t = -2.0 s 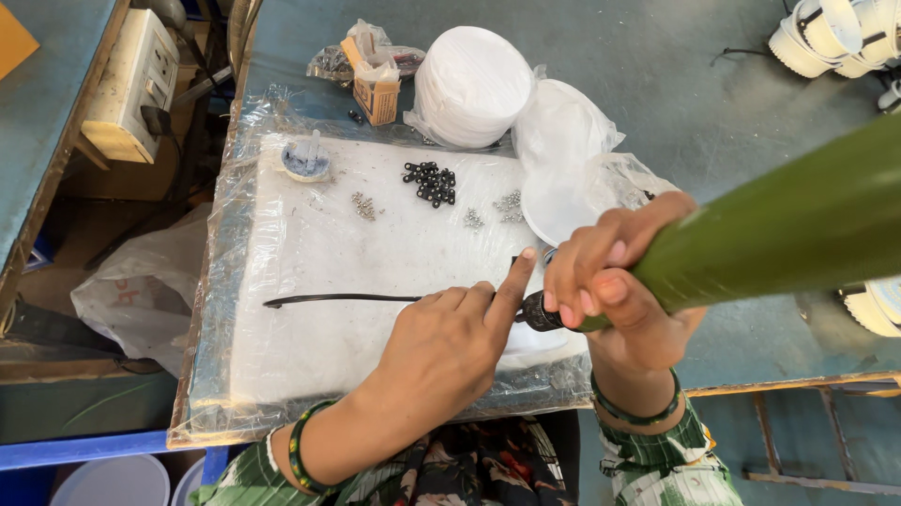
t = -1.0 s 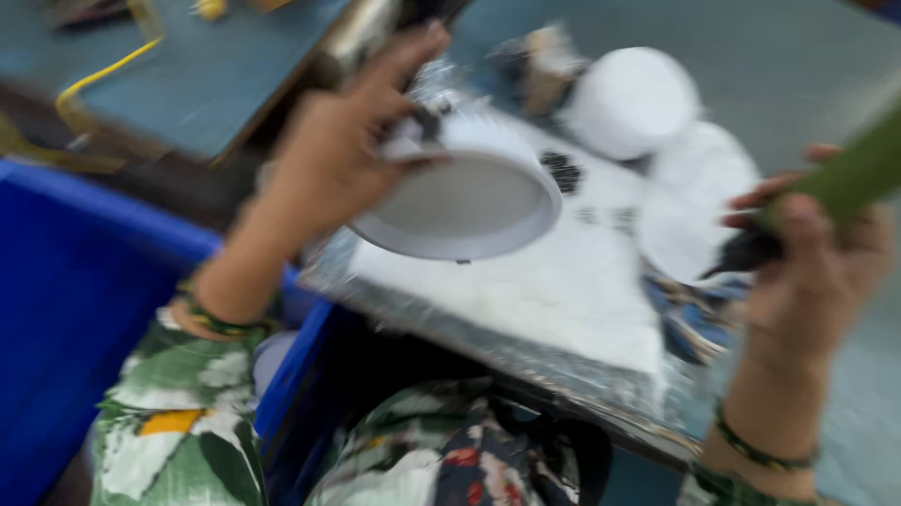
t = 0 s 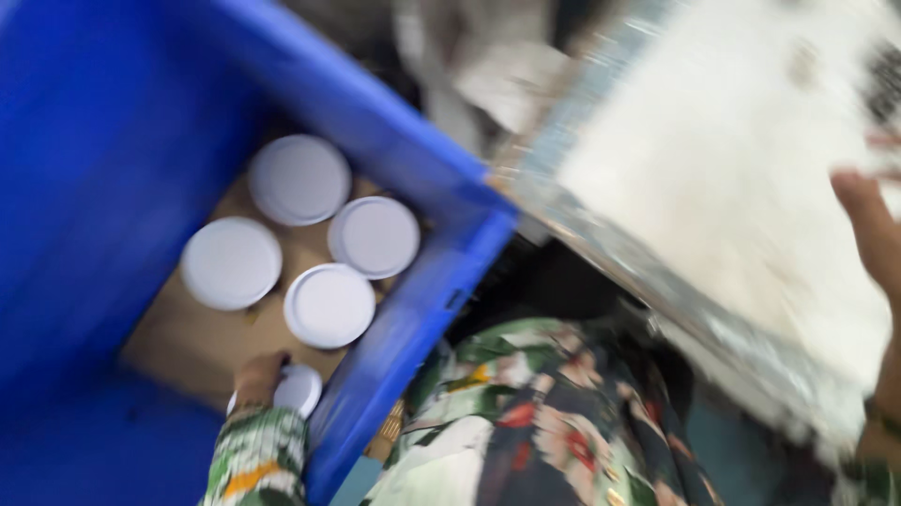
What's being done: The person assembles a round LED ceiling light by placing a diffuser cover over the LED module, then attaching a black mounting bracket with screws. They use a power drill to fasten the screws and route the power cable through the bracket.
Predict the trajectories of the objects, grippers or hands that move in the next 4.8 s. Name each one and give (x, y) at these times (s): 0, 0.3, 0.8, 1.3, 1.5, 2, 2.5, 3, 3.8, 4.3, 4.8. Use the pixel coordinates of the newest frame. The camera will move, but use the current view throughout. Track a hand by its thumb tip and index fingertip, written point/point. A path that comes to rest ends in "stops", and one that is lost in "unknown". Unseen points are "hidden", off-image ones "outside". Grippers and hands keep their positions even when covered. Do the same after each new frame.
round white LED light with cable: (282, 394) (267, 369) hidden hidden hidden hidden hidden hidden hidden hidden hidden
round white LED light with cable: outside outside outside outside outside outside outside outside outside (666, 195) (728, 235)
left hand: (304, 365)/(299, 346) (336, 341)/(336, 326) (349, 221)/(359, 212) (676, 77)/(699, 50) outside outside outside (881, 360)/outside outside (598, 168)/(616, 170) (726, 174)/(738, 140)
right hand: (840, 170)/(860, 148) outside (623, 347)/(631, 341) (710, 278)/(719, 270) (730, 297)/(738, 289) (725, 295)/(732, 288) (721, 294)/(731, 284) (743, 307)/(758, 295) (709, 321)/(727, 301) (662, 315)/(670, 297) (647, 334)/(658, 318)

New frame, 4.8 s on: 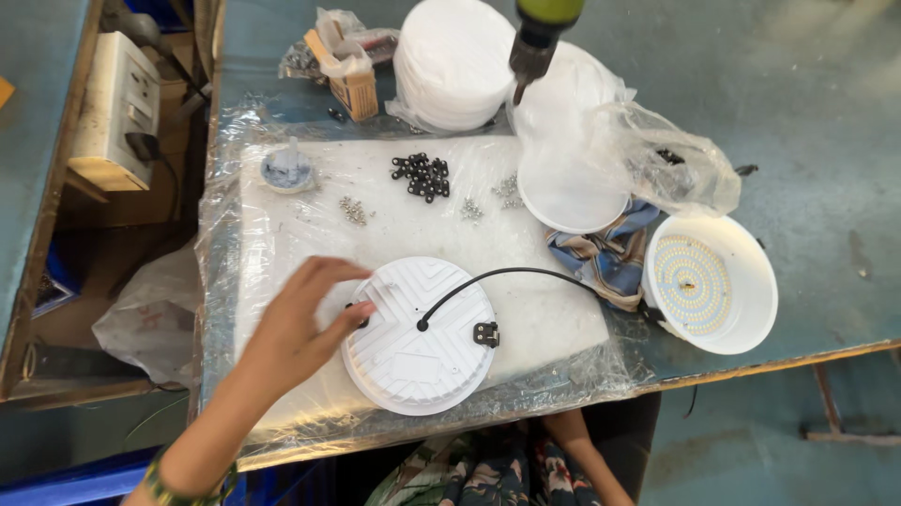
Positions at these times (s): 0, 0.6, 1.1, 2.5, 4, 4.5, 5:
round white LED light with cable: (420, 335) (417, 335) (419, 342) (423, 350) (412, 302) hidden hidden
left hand: (369, 309)/(367, 276) (460, 266)/(471, 260) (437, 268)/(452, 266) (438, 330)/(432, 259) (389, 200)/(396, 179) (400, 196)/(405, 180) unknown
right hand: (524, 386)/(523, 364) (526, 395)/(521, 382) (511, 367)/(511, 360) (428, 287)/(434, 277) (405, 315)/(399, 288) unknown

